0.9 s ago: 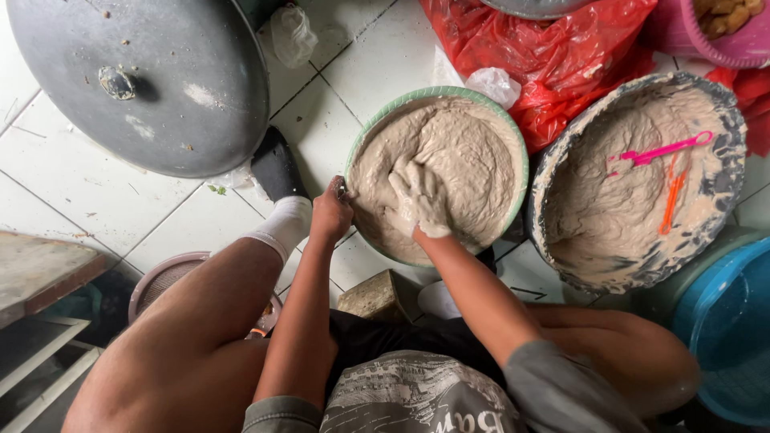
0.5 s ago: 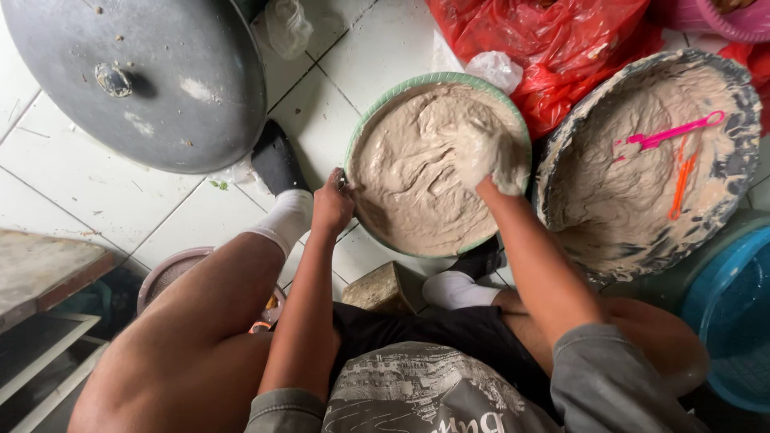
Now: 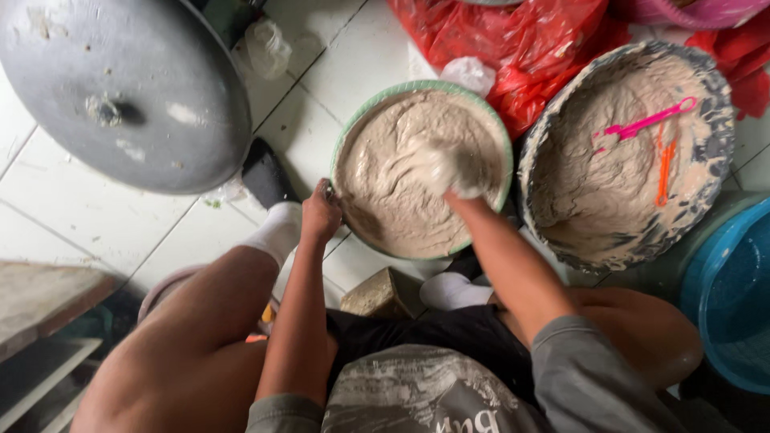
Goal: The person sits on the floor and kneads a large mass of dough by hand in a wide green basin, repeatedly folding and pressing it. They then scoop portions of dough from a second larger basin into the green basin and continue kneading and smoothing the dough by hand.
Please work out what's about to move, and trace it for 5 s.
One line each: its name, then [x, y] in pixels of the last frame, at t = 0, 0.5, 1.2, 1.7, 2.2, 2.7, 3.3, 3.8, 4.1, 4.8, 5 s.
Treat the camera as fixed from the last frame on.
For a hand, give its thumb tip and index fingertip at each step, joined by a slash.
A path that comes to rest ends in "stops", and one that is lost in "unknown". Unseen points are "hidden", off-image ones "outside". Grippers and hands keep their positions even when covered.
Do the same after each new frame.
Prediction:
left hand: [334, 196]/[331, 181] [332, 197]/[335, 183] [332, 191]/[330, 177] [331, 194]/[331, 181] [331, 205]/[329, 186] [330, 207]/[323, 190] [324, 209]/[320, 186] [327, 205]/[324, 184] [333, 201]/[328, 185] stops
right hand: [422, 174]/[419, 160] [457, 147]/[455, 151] [447, 169]/[453, 152] [436, 186]/[434, 173] unknown

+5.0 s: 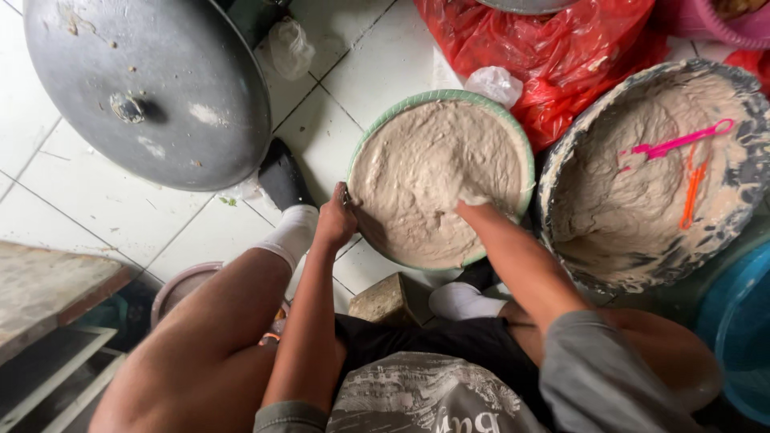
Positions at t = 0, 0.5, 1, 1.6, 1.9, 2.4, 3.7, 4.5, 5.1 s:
left hand: [347, 208]/[345, 185] [350, 200]/[345, 181] [355, 194]/[349, 180] [352, 204]/[347, 183] [351, 211]/[347, 191] [349, 208]/[345, 190] [355, 200]/[348, 176] [357, 200]/[347, 178] [355, 207]/[350, 187]

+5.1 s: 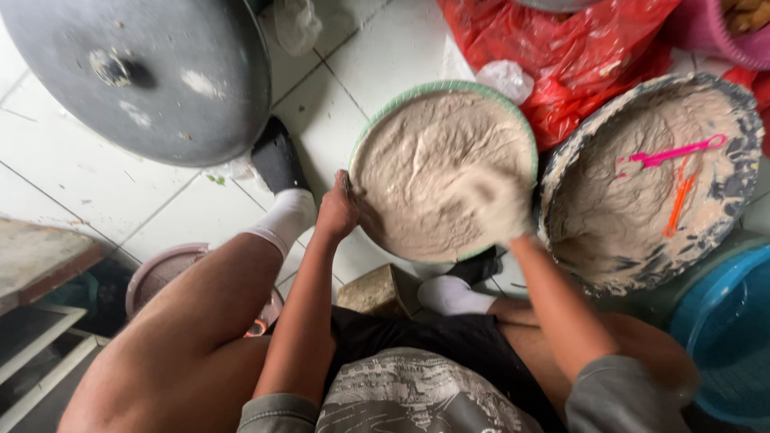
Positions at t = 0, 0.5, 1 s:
right hand: [462, 184]/[457, 181] [399, 144]/[413, 143] [450, 222]/[450, 203]

